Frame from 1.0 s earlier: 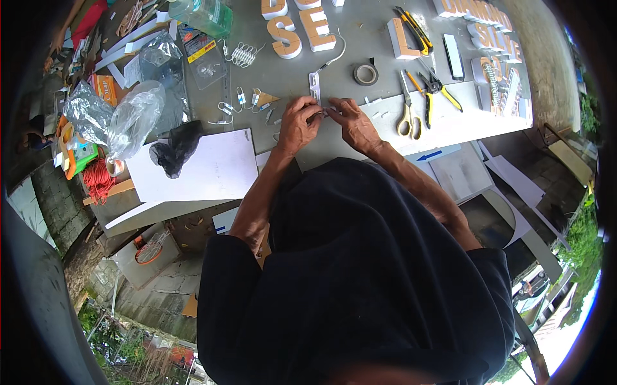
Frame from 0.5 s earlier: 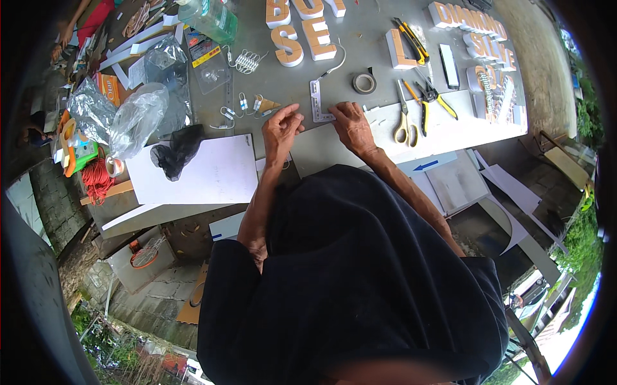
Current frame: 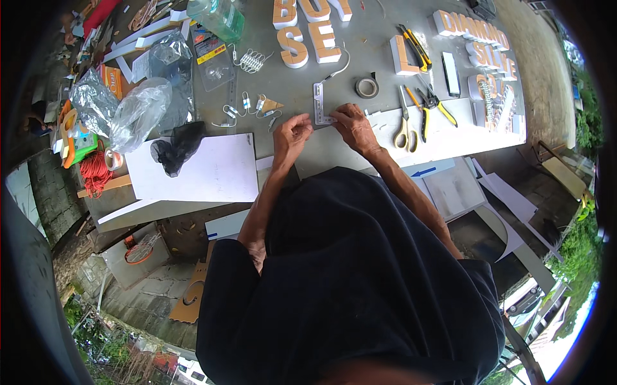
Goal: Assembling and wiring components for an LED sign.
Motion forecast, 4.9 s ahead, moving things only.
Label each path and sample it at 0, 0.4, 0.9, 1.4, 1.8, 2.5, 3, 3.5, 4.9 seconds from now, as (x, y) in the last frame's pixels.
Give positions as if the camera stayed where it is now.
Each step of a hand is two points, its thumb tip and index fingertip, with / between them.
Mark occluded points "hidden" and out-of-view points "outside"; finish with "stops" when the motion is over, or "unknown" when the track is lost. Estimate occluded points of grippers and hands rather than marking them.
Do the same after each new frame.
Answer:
L-shaped white LED plate with wire: (319, 106) (320, 107) (320, 107) (331, 114) (346, 107) (341, 125) stops
white-sided letter L shell: hidden outside outside outside outside outside outside outside (290, 13)
wired LED module insert: hidden hidden hidden hidden hidden outside outside outside (429, 76)
left hand: (309, 125)/(307, 116) (317, 127)/(315, 117) (315, 124)/(314, 116) (318, 124)/(324, 120) (318, 123)/(323, 120) outside outside outside (285, 10)/(294, 8)
right hand: (336, 124)/(333, 115) (331, 128)/(330, 117) (330, 128)/(330, 121) (349, 124)/(345, 122) (363, 121)/(358, 117) (343, 7)/outside outside outside (435, 94)/(433, 92)

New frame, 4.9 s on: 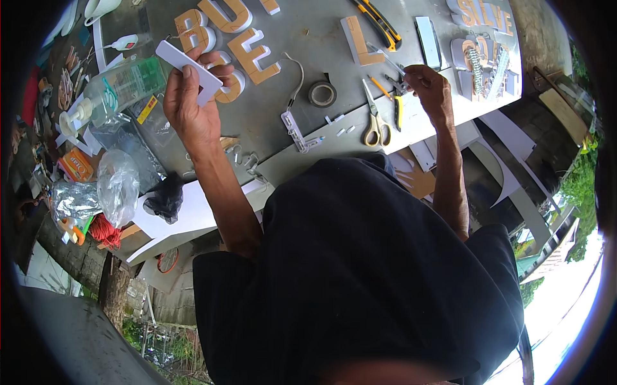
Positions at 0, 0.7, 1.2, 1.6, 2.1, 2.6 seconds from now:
white-sided letter L shell: (191, 69) (235, 95) (272, 95) (282, 100) stops
orange pencil: (380, 88) (377, 81) (340, 115) (312, 117) (318, 109) (330, 119)
left hand: (183, 68)/(196, 49) (225, 100)/(241, 76) (278, 106)/(278, 79) (294, 117)/(289, 84) stops
right hand: (409, 75)/(406, 70) (385, 85)/(388, 84) (347, 120)/(337, 91) (312, 99)/(301, 91) (309, 98)/(301, 92) (320, 104)/(313, 94)

